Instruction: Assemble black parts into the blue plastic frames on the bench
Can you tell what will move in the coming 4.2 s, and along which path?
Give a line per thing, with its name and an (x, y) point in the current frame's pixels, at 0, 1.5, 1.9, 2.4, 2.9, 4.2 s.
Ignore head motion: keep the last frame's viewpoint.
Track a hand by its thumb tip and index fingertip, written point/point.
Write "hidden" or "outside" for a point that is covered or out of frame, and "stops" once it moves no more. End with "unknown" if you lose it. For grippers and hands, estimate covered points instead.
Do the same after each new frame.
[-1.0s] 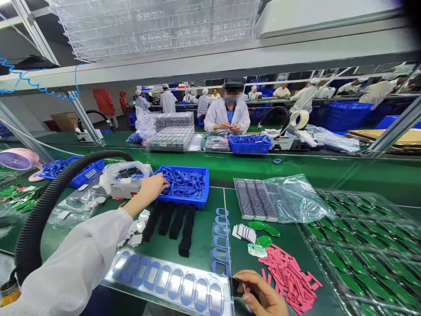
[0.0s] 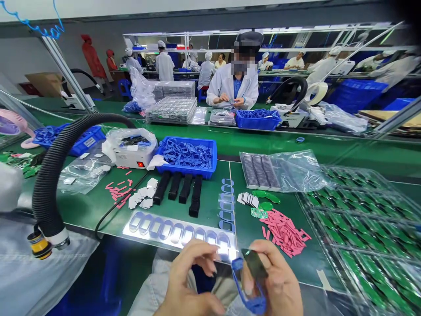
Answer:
blue plastic frame: (248, 286) (225, 279) (224, 276) (206, 261) (215, 275) hidden
black LCD screen: (255, 265) (226, 278) (224, 276) (206, 261) (215, 274) hidden
white backlight plate with black edge: hidden hidden hidden hidden (253, 204) (235, 296)
left hand: outside/(221, 255) (229, 304)/(209, 253) (230, 301)/(209, 247) (201, 270)/(204, 247) (209, 277)/(220, 258) unknown
right hand: (276, 271)/(244, 254) (237, 300)/(231, 267) (236, 293)/(228, 262) (240, 235)/(236, 221) (248, 207)/(251, 198) (252, 303)/(251, 312)

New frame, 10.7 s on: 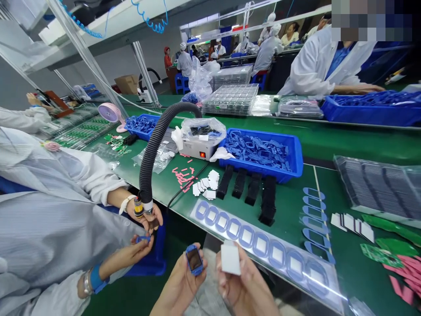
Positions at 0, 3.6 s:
blue plastic frame: (193, 260) (251, 238)
left hand: (188, 257)/(195, 247) (244, 233)/(251, 223)

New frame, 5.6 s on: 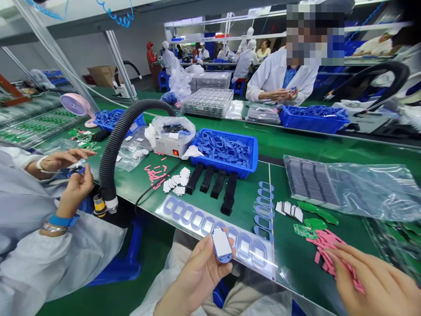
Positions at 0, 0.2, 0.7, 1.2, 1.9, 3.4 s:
blue plastic frame: (222, 247) (230, 250) (227, 252) (230, 257) (234, 252) (225, 263)
white backlight plate with black edge: (221, 243) (229, 245) (227, 248) (230, 253) (234, 251) hidden
pink connector strip: hidden (265, 269) (242, 262) (238, 268) (245, 260) hidden
left hand: (213, 236)/(223, 230) (222, 237)/(232, 232) (218, 239)/(232, 235) (220, 245)/(232, 238) (228, 257)/(232, 237) (221, 252)/(229, 252)
right hand: (330, 260)/(323, 255) (282, 265)/(275, 269) (253, 256)/(249, 262) (257, 264)/(246, 264) (237, 268)/(243, 245) (279, 272)/(282, 250)

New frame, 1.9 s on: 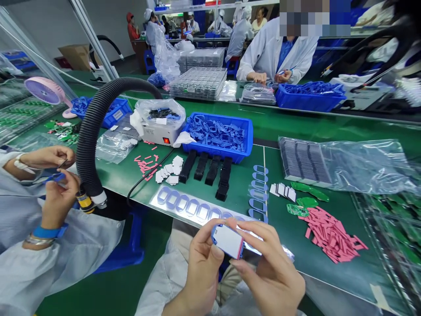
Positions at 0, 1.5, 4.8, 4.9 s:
blue plastic frame: (228, 241) (219, 250) (84, 247) (83, 247)
black LCD screen: hidden (219, 250) (84, 247) (83, 247)
left hand: (221, 248)/(225, 225) (215, 239)/(224, 238) unknown
right hand: (231, 256)/(237, 233) (272, 252)/(275, 232) (113, 222)/(106, 225) (114, 222)/(108, 225)

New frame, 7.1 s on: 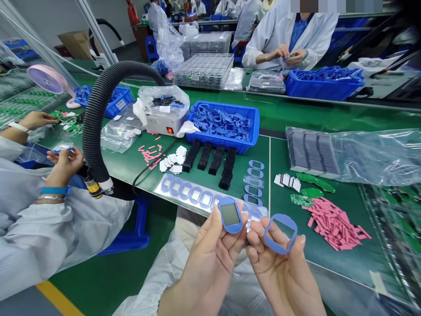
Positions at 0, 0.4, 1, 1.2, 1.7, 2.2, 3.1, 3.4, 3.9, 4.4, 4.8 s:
blue plastic frame: (230, 215) (228, 215) (221, 227) (219, 228) (236, 235) (271, 231) (280, 261) (278, 259) (271, 248) (273, 243) (274, 247)
blue-rimmed clear cover: (280, 233) (291, 244) (230, 232) (227, 232) (241, 237) (275, 233) (280, 258) (279, 256) (271, 245) (273, 239) (274, 243)
left hand: (218, 205)/(236, 203) (215, 205)/(229, 201) (217, 231)/(225, 217) (215, 234)/(221, 217) (225, 252)/(236, 229) (251, 251)/(272, 229) (295, 277)/(296, 255) (284, 270)/(284, 260) (260, 248)/(275, 246) (260, 244)/(270, 241) (262, 250)/(270, 245)
right hand: (295, 233)/(263, 221) (294, 256)/(275, 224) (228, 242)/(236, 211) (224, 245)/(233, 214) (232, 250)/(246, 214) (264, 240)/(287, 214) (293, 264)/(290, 260) (291, 263)/(285, 256) (275, 249)/(282, 239) (275, 242)/(279, 235) (287, 252)/(286, 248)

